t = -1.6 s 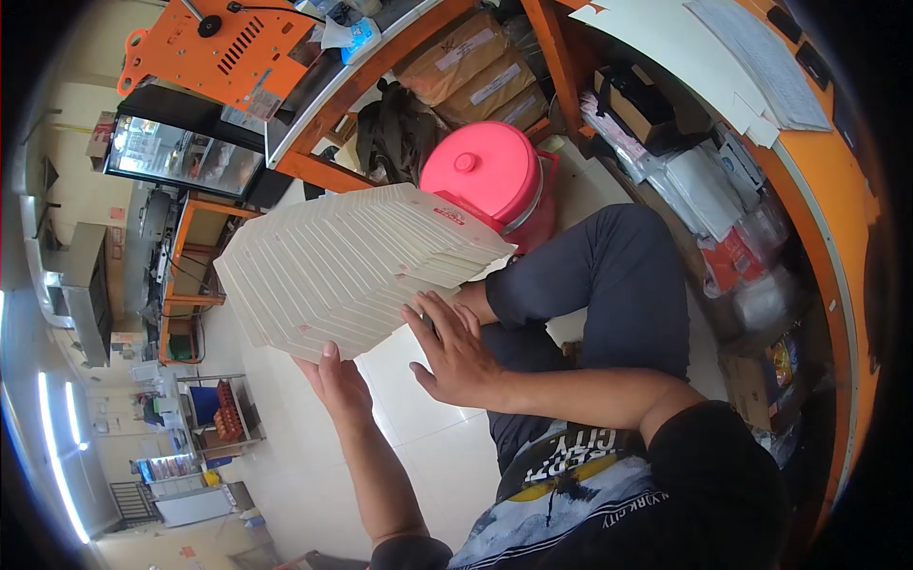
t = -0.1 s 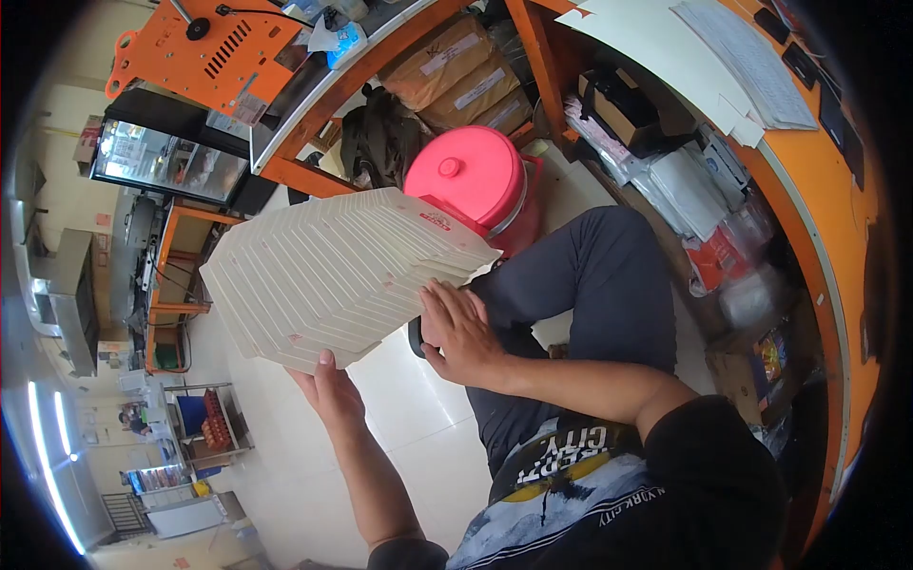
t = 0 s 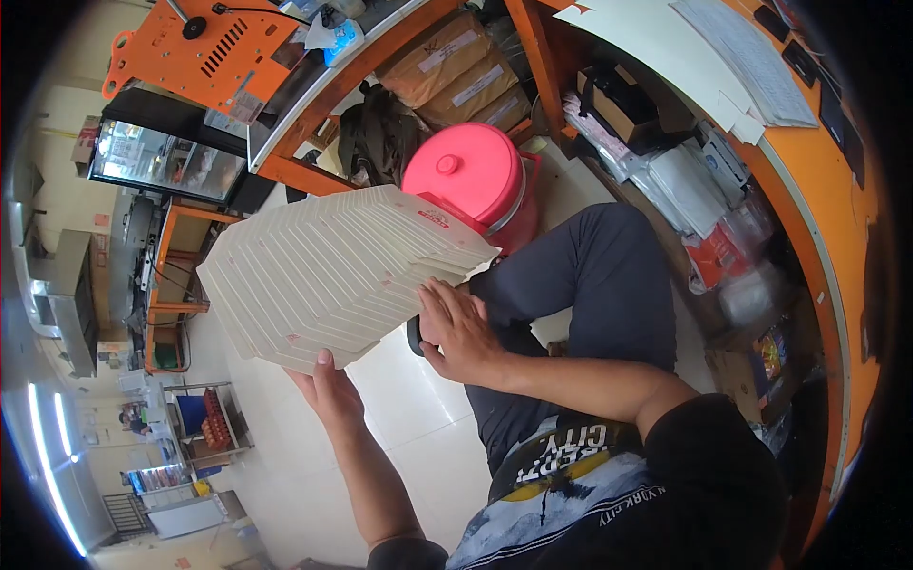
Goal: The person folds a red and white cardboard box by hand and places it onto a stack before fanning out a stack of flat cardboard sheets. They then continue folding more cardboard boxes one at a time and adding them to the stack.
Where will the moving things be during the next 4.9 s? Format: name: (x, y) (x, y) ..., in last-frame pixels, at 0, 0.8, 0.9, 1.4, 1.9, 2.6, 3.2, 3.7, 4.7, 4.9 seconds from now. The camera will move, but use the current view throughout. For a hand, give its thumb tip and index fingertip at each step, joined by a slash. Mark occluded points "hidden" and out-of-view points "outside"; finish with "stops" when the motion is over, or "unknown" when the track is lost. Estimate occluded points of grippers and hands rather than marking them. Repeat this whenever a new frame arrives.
stack of nested red and white boxes: (344, 275) (347, 273) (347, 273) (349, 272) (350, 273) (353, 273) (356, 272) (362, 268) (317, 230) (333, 220)
left hand: (321, 352)/(278, 324) (320, 354)/(279, 326) (321, 355)/(280, 326) (321, 354)/(282, 326) (321, 356)/(285, 327) (323, 358)/(286, 328) (323, 359)/(290, 330) (320, 363)/(296, 330) (253, 265)/(273, 250) (269, 216)/(292, 223)
right hand: (429, 344)/(426, 287) (436, 333)/(435, 278) (436, 333)/(436, 277) (436, 323)/(446, 264) (443, 324)/(454, 263) (446, 322)/(455, 264) (454, 316)/(464, 261) (454, 313)/(468, 257) (447, 241)/(433, 212) (444, 227)/(429, 205)

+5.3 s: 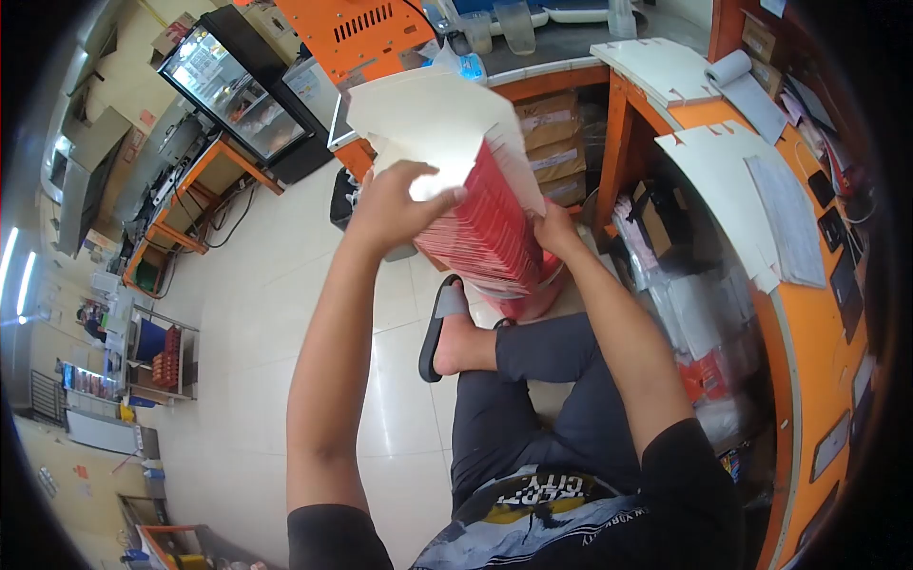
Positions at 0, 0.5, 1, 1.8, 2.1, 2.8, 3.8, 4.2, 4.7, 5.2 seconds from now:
stack of nested red and white boxes: (468, 199) (491, 170) (488, 188) (494, 185) (496, 184) (490, 168) (490, 168) (492, 169) (487, 163) (498, 163)
open red and white folded box: (435, 135) (459, 111) (455, 121) (465, 112) (457, 114) (614, 180) (670, 225) (752, 129) stops
left hand: (460, 198)/(428, 176) (480, 160)/(469, 134) (457, 173)/(411, 152) (472, 169)/(420, 132) (463, 173)/(424, 149) (537, 251)/(463, 172) (519, 199)/(492, 160) (399, 130)/(366, 122) (393, 118)/(376, 117) (401, 105)/(393, 102)
right hand: (532, 213)/(531, 202) (537, 103)/(541, 101) (501, 88)/(502, 87) (518, 81)/(521, 81) (507, 72)/(517, 74) (686, 184)/(695, 188) (760, 214)/(761, 209) (781, 155)/(787, 153) (514, 65)/(525, 33) (466, 62)/(457, 60)

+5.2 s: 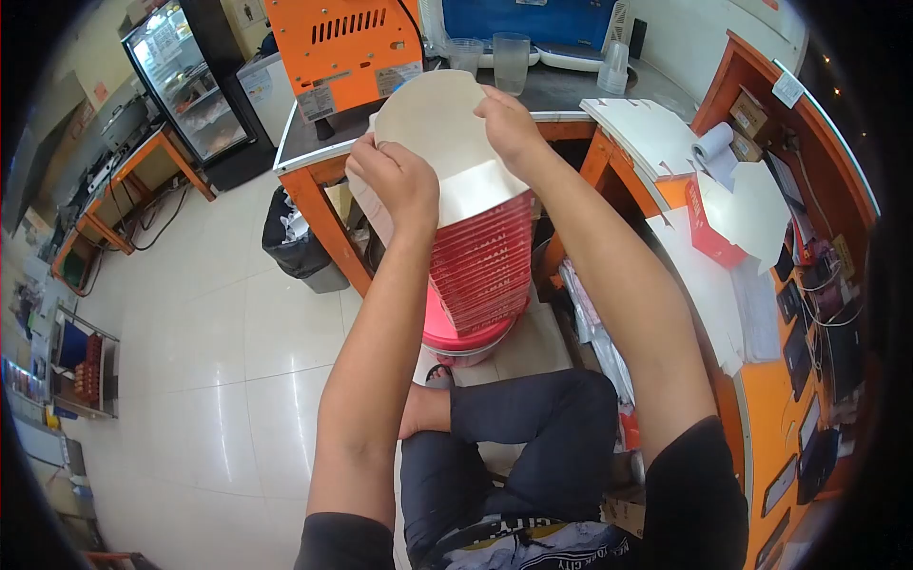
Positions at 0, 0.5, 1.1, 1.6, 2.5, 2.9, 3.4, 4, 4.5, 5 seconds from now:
stack of nested red and white boxes: (471, 221) (462, 222) (466, 236) (468, 224) (558, 263) (563, 267) (610, 268) (629, 265) (637, 253) (470, 220)
left hand: (382, 144)/(371, 136) (375, 148)/(383, 134) (410, 204)/(404, 185) (451, 235)/(438, 175) (453, 251)/(462, 192) (491, 212)/(481, 153) (512, 207)/(501, 152) (503, 205)/(484, 155) (393, 254)/(350, 239) (394, 222)/(421, 211)
right hand: (472, 104)/(459, 98) (504, 111)/(489, 108) (502, 151)/(486, 139) (514, 216)/(469, 150) (503, 234)/(497, 173) (814, 285)/(809, 278) (801, 317)/(802, 306) (731, 379)/(743, 359) (651, 393)/(655, 361) (510, 183)/(486, 202)

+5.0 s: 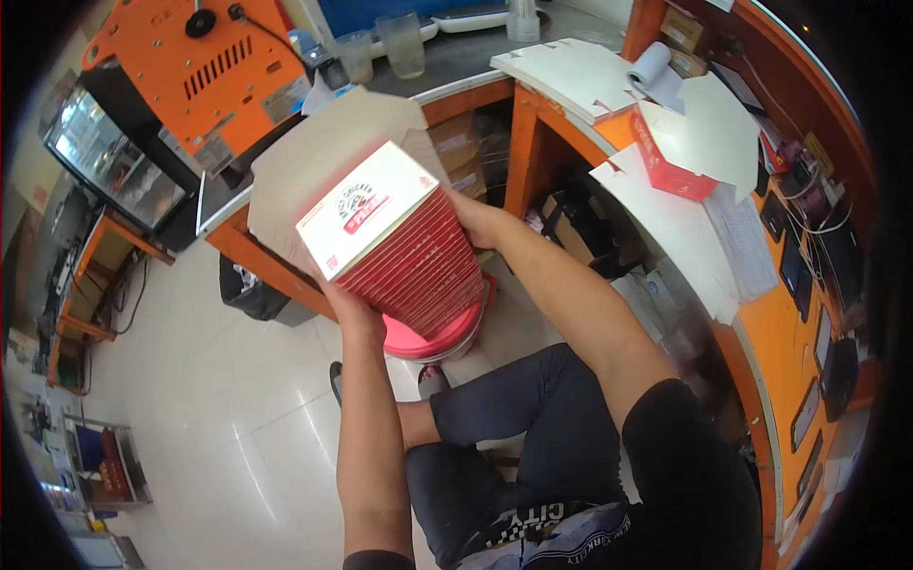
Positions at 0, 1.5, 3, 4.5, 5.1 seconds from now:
stack of nested red and white boxes: (385, 235) (384, 252) (726, 496) (309, 417) (344, 342)
left hand: (312, 259)/(340, 235) (378, 320)/(359, 312) (480, 558)/(458, 533) (375, 518)/(368, 512) (387, 515)/(372, 513)
right hand: (425, 176)/(410, 202) (455, 240)/(450, 225) (712, 495)/(715, 484) (389, 399)/(392, 391) (394, 364)/(394, 354)

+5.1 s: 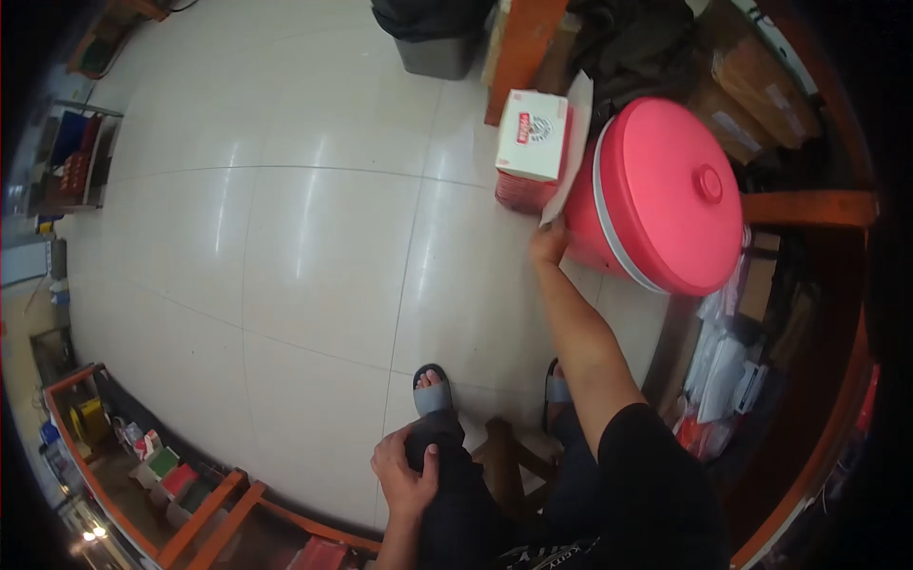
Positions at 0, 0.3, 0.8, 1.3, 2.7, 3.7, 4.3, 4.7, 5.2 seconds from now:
open red and white folded box: hidden hidden hidden hidden (805, 258) (809, 308) stops
wooden stool with woven seat: (511, 467) (511, 467) (535, 482) (607, 419) (740, 485) hidden hidden hidden hidden
left hand: (435, 447)/(409, 427) (443, 469)/(420, 451) (465, 459)/(446, 447) (504, 377)/(470, 368) (698, 229)/(677, 188) unknown
right hand: (543, 220)/(552, 209) (502, 432)/(514, 427) (504, 477)/(522, 475) (567, 392)/(571, 379) (823, 334)/(825, 305) unknown

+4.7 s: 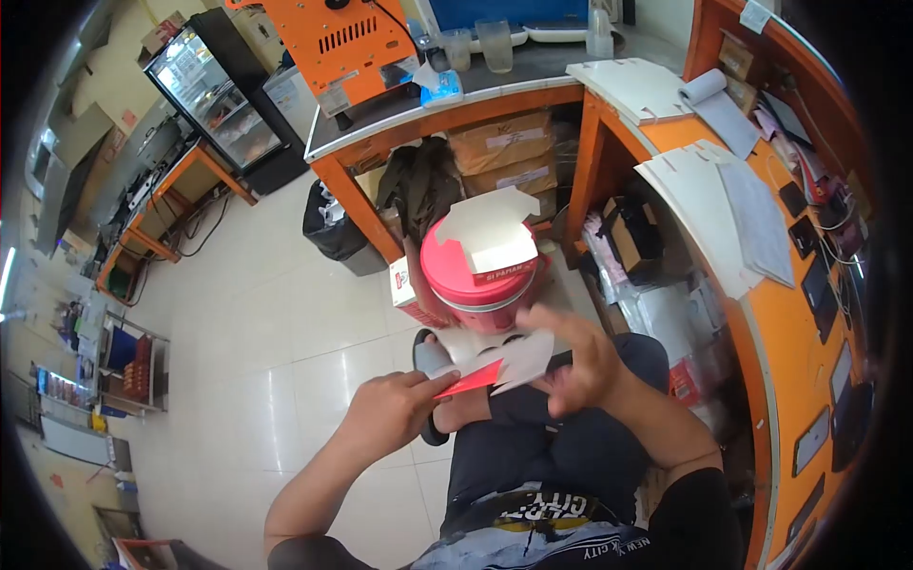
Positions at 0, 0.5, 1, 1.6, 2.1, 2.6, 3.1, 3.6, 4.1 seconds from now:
red and white cardboard box blank: (482, 366) (504, 300) (576, 401) (573, 415) (555, 421) (560, 329) (542, 342) (565, 445) (562, 369)
left hand: (435, 401)/(452, 378) (464, 328)/(483, 275) (560, 413)/(574, 409) (558, 451)/(567, 441) (551, 406)/(563, 390) (534, 321)/(530, 303) (556, 371)/(547, 360) (563, 453)/(578, 417) (556, 439)/(565, 409)
right hand: (521, 382)/(518, 356) (574, 324)/(570, 295) (624, 368)/(629, 315) (589, 443)/(565, 425) (565, 441)/(558, 374) (578, 443)/(580, 416) (575, 425)/(582, 410) (567, 487)/(590, 377) (591, 353)/(555, 362)

